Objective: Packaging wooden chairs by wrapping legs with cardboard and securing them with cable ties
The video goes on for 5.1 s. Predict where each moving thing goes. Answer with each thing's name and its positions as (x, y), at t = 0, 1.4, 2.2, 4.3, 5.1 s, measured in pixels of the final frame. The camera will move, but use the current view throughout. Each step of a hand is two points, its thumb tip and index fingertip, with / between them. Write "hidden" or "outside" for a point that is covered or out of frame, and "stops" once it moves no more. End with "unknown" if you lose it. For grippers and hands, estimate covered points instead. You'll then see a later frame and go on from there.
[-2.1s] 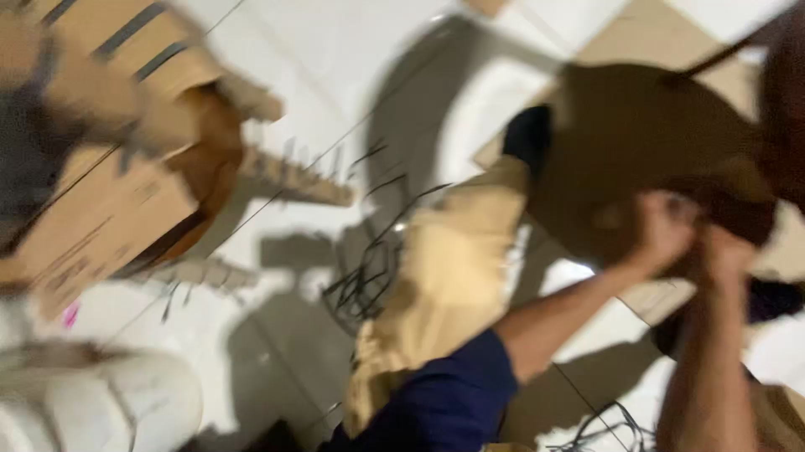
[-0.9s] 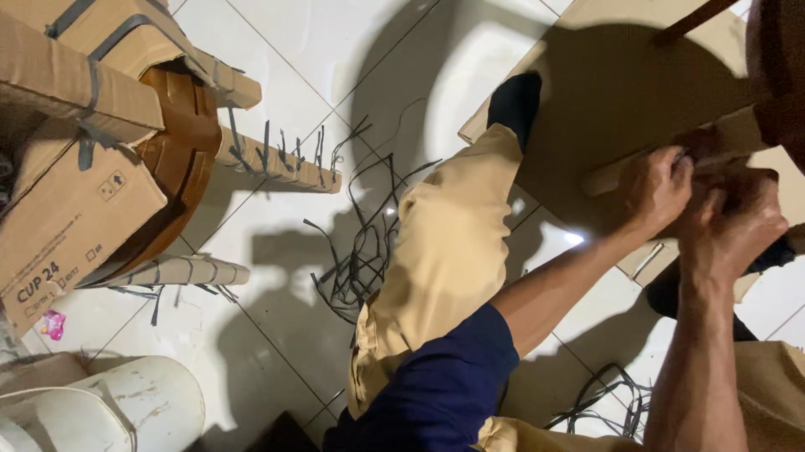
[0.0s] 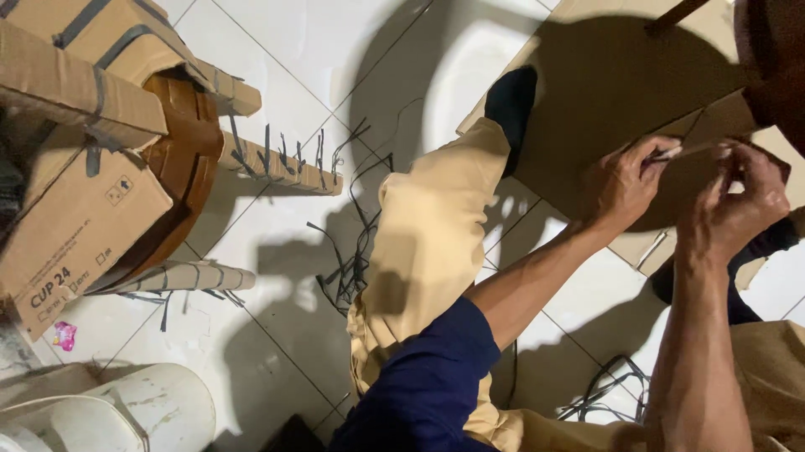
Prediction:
black tie strip: (692, 149) (649, 160) (656, 163) hidden (688, 157)
left hand: (656, 167)/(671, 144) (639, 149)/(637, 134) (673, 151)/(634, 139) (680, 174)/(675, 189) (657, 167)/(645, 166)
right hand: (727, 152)/(722, 145) (649, 177)/(654, 159) (633, 186)/(652, 165) (760, 194)/(751, 165) (721, 179)/(715, 174)

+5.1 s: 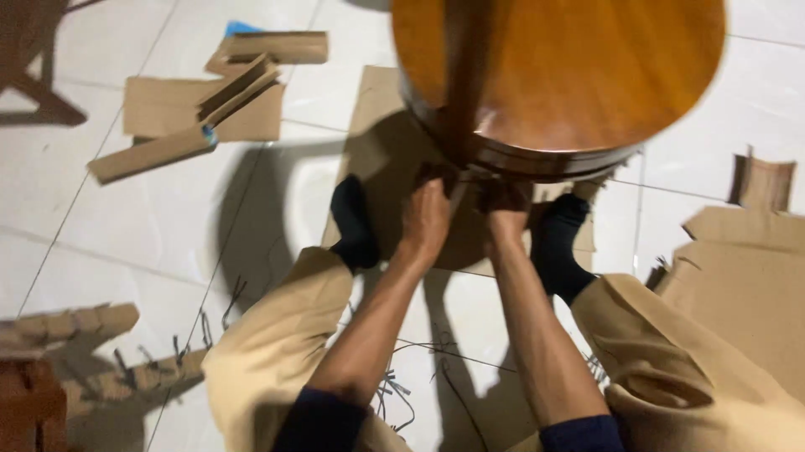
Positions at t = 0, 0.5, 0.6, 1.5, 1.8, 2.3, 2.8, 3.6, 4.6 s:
black tie strip: (465, 180) (468, 181) (466, 180) (453, 208) (457, 196) (455, 188) (457, 187) (444, 189) (461, 194)
left hand: (449, 197)/(445, 198) (434, 193)/(436, 188) (435, 200)/(437, 197) (444, 201)/(439, 204) (447, 197)/(435, 200) (439, 202)/(440, 214) (439, 201)/(438, 212) (431, 205)/(422, 198) (448, 199)/(438, 201)
right hand: (495, 182)/(492, 180) (495, 211)/(502, 200) (477, 214)/(485, 217) (457, 211)/(461, 224) (471, 211)/(482, 209) (470, 209)/(474, 230) (470, 204)/(474, 216) (453, 202)/(462, 194) (473, 207)/(469, 209)

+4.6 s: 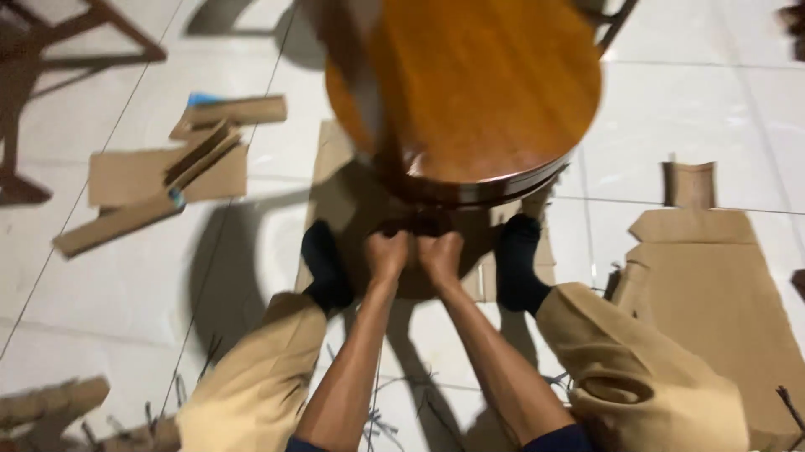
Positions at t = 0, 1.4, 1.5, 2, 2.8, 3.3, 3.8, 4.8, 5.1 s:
black tie strip: (414, 230) (406, 226) (406, 227) (406, 230) (395, 227) stops
right hand: (427, 240)/(424, 242) (422, 244)/(425, 256) (423, 242)/(425, 253) (424, 251)/(424, 263) (418, 238)/(417, 247) (418, 240)/(417, 231) (412, 239)/(411, 234) (418, 238)/(412, 230) (416, 234)/(413, 241)

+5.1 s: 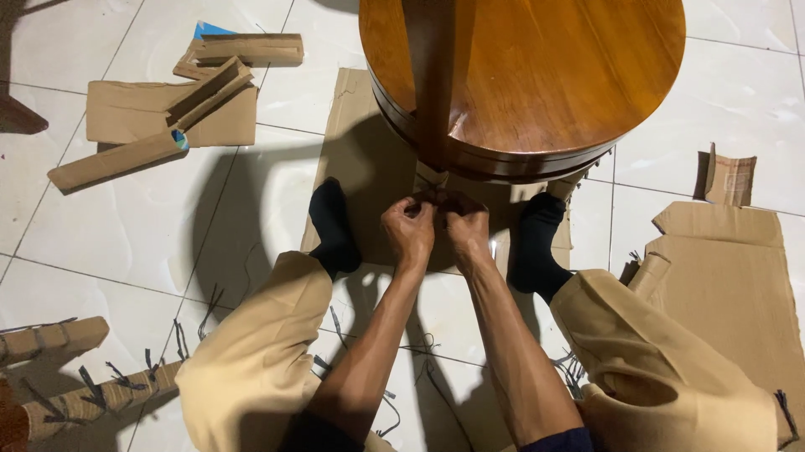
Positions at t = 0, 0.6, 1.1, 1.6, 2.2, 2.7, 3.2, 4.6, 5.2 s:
black tie strip: (435, 198) (435, 196) (435, 193) (434, 187) (432, 173) stops
black tie strip: hidden hidden hidden hidden hidden hidden (387, 336) (432, 263) (424, 189)
left hand: (427, 205)/(424, 203) (436, 205)/(420, 200) (430, 202)/(424, 206) (410, 199)/(413, 212) (403, 223)/(403, 232) (376, 336)/(377, 333) (358, 339)/(344, 329) (399, 262)/(401, 260) (403, 176)/(399, 182)
right hand: (445, 208)/(440, 214) (445, 204)/(440, 208) (447, 218)/(452, 234) (459, 218)/(458, 224) (453, 275)/(456, 273) (467, 296)/(459, 291) (438, 317)/(435, 315) (472, 255)/(470, 257) (451, 196)/(448, 179)

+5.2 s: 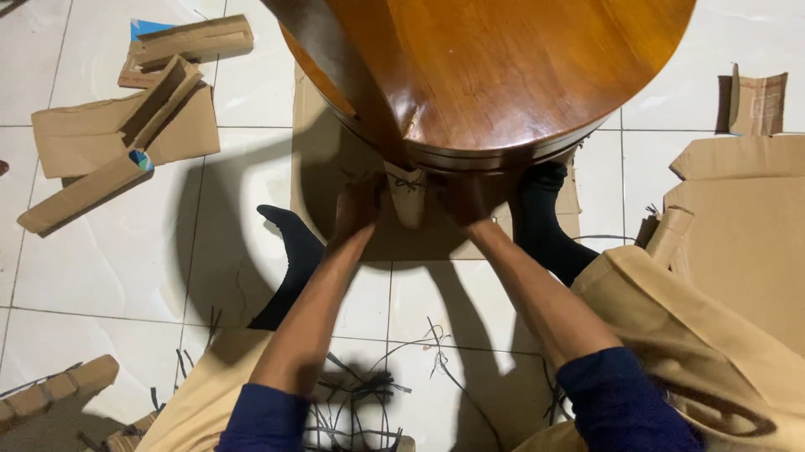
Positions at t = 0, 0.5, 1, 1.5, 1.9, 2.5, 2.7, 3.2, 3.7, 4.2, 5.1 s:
black tie strip: (409, 195) (414, 237) (390, 272) (379, 281) (388, 270) (398, 251) (395, 239) (399, 238) (398, 233) (402, 237) (401, 262)
left hand: (382, 186)/(379, 193) (373, 244)/(377, 242) (373, 268)/(377, 264) (404, 265)/(401, 264) (383, 244)/(386, 243) (387, 235)/(389, 238) (373, 227)/(370, 227) (365, 217)/(368, 206) (371, 224)/(362, 208) (379, 240)/(385, 245) (381, 245)/(384, 242)
right hand: (440, 196)/(434, 176) (436, 233)/(446, 239) (430, 248)/(425, 232) (412, 247)/(411, 244) (408, 248)/(411, 249) (427, 244)/(429, 242) (445, 246)/(450, 241) (451, 199)/(447, 194) (423, 252)/(445, 245) (424, 226)/(411, 220) (414, 252)/(415, 250)

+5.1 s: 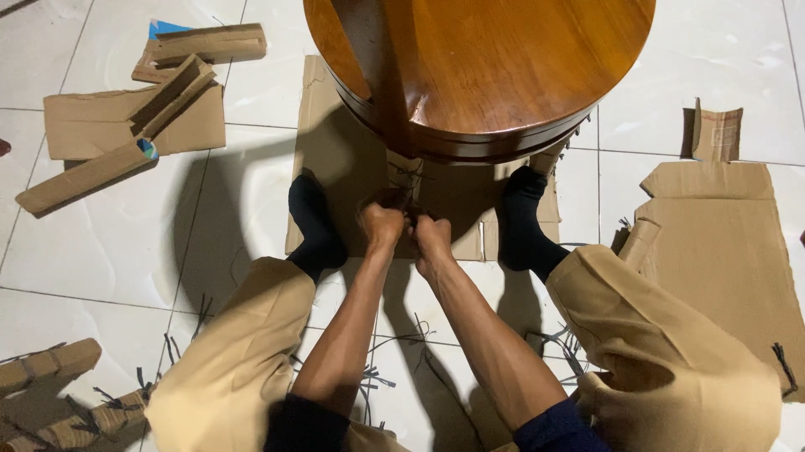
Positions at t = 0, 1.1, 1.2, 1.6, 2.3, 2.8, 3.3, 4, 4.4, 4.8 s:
black tie strip: (409, 212) (409, 208) (409, 209) (412, 210) (412, 194) (403, 195) stops
black tie strip: hidden hidden hidden hidden hidden hidden (330, 358) (361, 331) (391, 328) (439, 248)
left hand: (387, 215)/(389, 216) (392, 218)/(387, 209) (394, 215)/(388, 208) (395, 218)/(396, 210) (386, 218)/(392, 220) (379, 226)/(379, 226) (322, 351)/(313, 349) (365, 340)/(349, 325) (400, 355)/(398, 346) (402, 355)/(403, 357)
right hand: (416, 223)/(417, 224) (418, 221)/(426, 212) (417, 221)/(425, 211) (416, 219)/(416, 210) (425, 202)/(425, 202) (444, 238)/(441, 239) (407, 288)/(403, 292) (372, 306)/(370, 307) (391, 294)/(383, 296) (469, 241)/(475, 236)

